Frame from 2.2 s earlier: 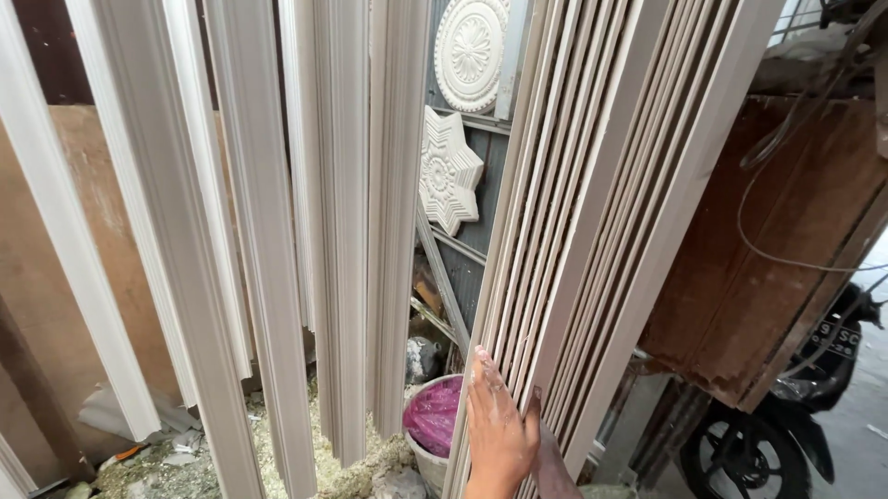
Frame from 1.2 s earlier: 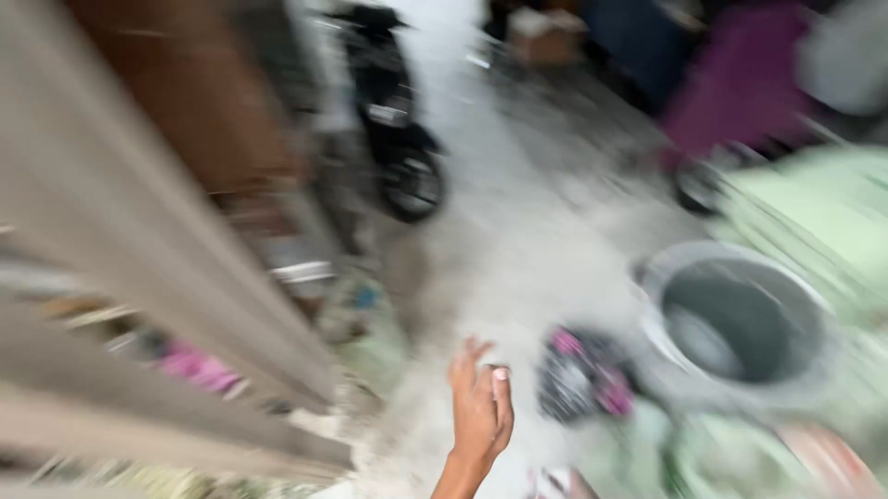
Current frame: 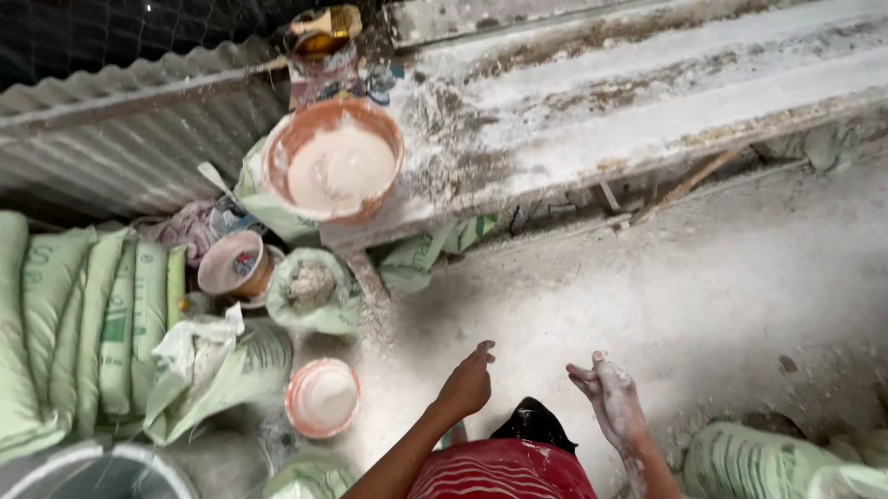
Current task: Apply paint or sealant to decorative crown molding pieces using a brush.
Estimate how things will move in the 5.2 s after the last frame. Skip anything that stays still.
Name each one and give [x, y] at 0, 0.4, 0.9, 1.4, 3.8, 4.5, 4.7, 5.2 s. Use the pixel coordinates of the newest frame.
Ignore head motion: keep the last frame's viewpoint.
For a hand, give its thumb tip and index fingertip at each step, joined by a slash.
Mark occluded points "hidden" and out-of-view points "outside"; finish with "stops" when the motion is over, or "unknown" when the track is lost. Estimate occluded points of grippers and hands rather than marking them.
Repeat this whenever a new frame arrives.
brown ornate crown molding mold: [555, 14] [555, 14] [555, 14] outside [681, 138] [678, 115] [668, 127] [639, 139]
left hand: [482, 372]/[489, 361] [541, 188]/[531, 179] [495, 64]/[489, 70] [468, 47]/[455, 24] unknown
right hand: [595, 356]/[589, 362] [574, 205]/[556, 213] [595, 83]/[581, 84] [603, 90]/[598, 100] [718, 147]/[708, 169] [704, 168]/[711, 183] [708, 166]/[717, 182] [716, 172]/[725, 177]

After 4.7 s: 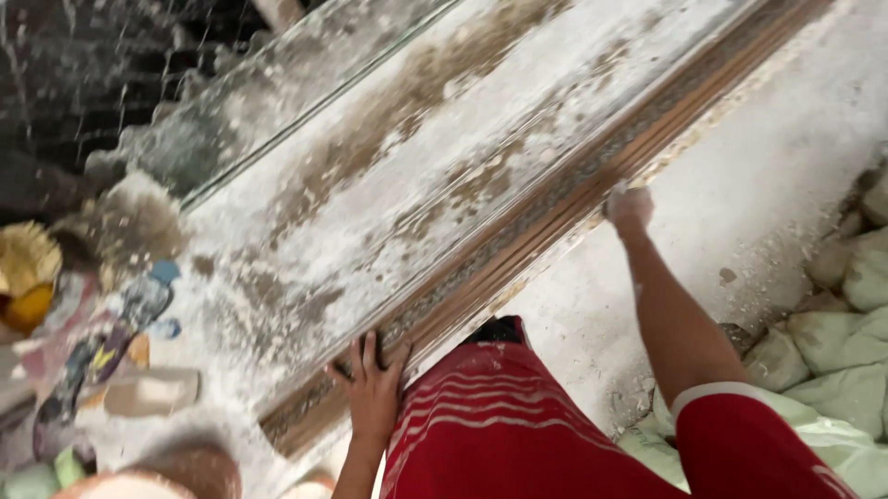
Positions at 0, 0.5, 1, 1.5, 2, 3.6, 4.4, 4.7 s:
brown ornate crown molding mold: [555, 205] [538, 228] [519, 241] [535, 236] stops
green crown molding mold: [284, 90] [284, 90] [284, 90] [284, 90] [380, 13] [492, 103] [501, 109] [434, 143]
left hand: [390, 372]/[400, 347] [337, 402]/[311, 384] [284, 426]/[275, 439] [238, 273]/[236, 278] [252, 144]/[208, 114] unknown
right hand: [615, 181]/[628, 191] [625, 185]/[636, 185] [625, 186]/[636, 187] [556, 138]/[548, 139] [495, 127]/[499, 112] [525, 99]/[523, 109] [558, 139]/[564, 119] [534, 104]/[535, 120]

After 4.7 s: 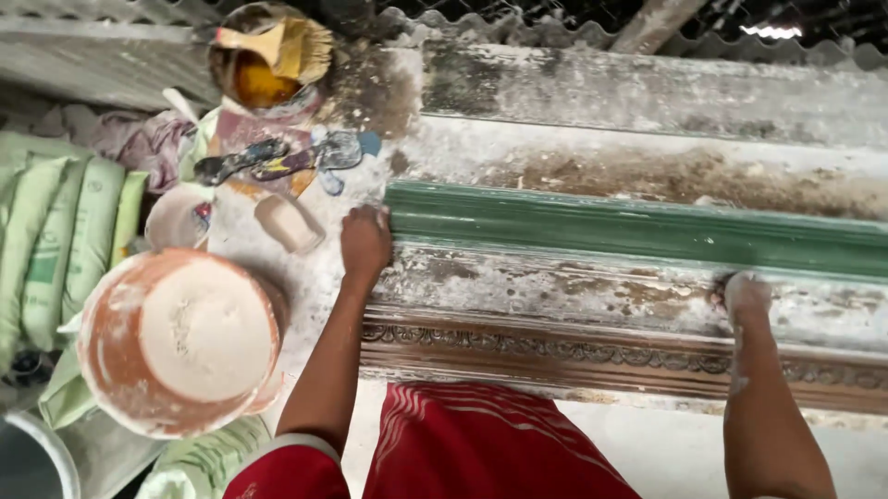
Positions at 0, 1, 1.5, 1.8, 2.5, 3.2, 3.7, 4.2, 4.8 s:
wooden-handled paintbrush: [275, 44] [307, 44] [260, 42] [274, 52] [218, 36] [679, 449] outside outside outside
left hand: [386, 210]/[379, 212] [298, 21]/[278, 40] [274, 40]/[266, 45] [278, 49]/[269, 31] [220, 42]/[221, 33] [638, 457]/[667, 439] outside outside outside
right hand: [735, 267]/[722, 280] [507, 258]/[494, 256] [457, 244]/[447, 245] [478, 253]/[470, 254] [535, 283]/[529, 288] [676, 439]/[681, 431] outside outside outside

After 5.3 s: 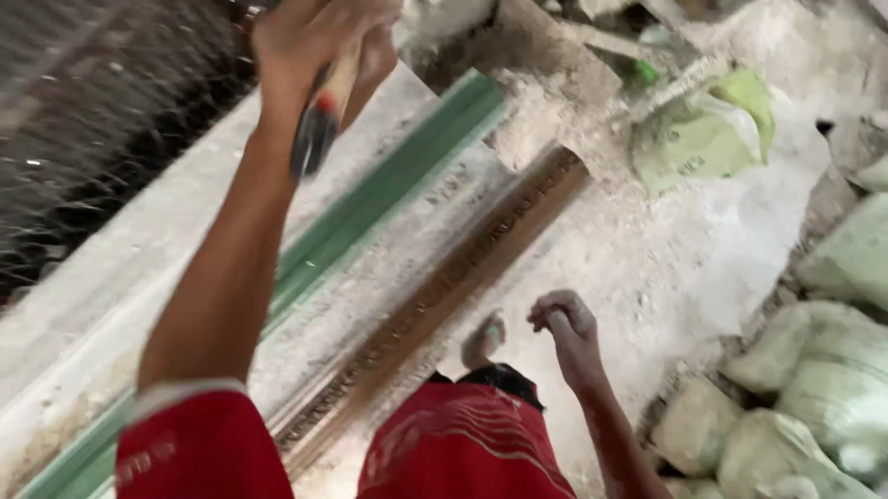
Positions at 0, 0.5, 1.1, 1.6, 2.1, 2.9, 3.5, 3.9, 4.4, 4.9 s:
wooden-handled paintbrush: [337, 76] outside outside outside outside outside outside outside outside [398, 342]
left hand: [387, 33]/[384, 17] outside outside outside outside outside outside outside outside [401, 359]/[387, 344]
right hand: [549, 312]/[542, 305] [369, 439]/[363, 434] outside outside outside outside outside outside outside outside/[353, 489]

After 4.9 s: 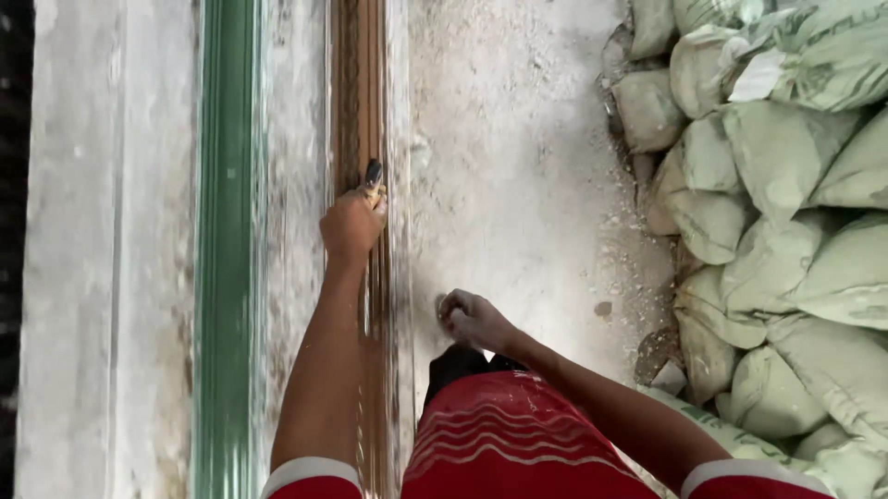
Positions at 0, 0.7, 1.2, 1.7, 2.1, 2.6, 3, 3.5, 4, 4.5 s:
wooden-handled paintbrush: [370, 191] outside outside [328, 165] outside outside outside outside outside [340, 487]
left hand: [385, 200]/[365, 205] outside outside [322, 158]/[311, 175] outside outside outside outside outside [343, 480]/[350, 487]
right hand: [457, 315]/[444, 317] [408, 73]/[415, 68] [430, 68]/[430, 64] [429, 144]/[420, 145] [396, 402]/[389, 398] outside outside outside outside [467, 454]/[454, 442]

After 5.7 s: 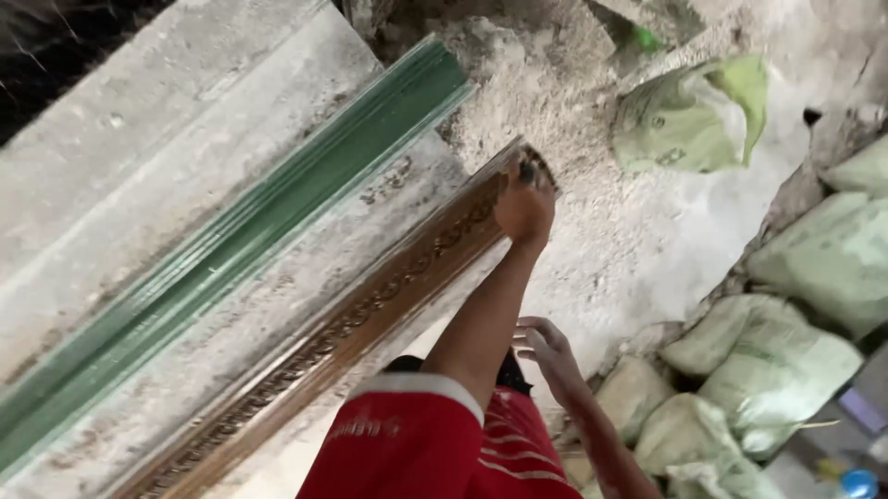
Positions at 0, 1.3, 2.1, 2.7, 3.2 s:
wooden-handled paintbrush: [529, 172] outside outside outside outside
left hand: [535, 166]/[513, 151] outside outside outside outside
right hand: [528, 328]/[517, 323] outside outside outside outside

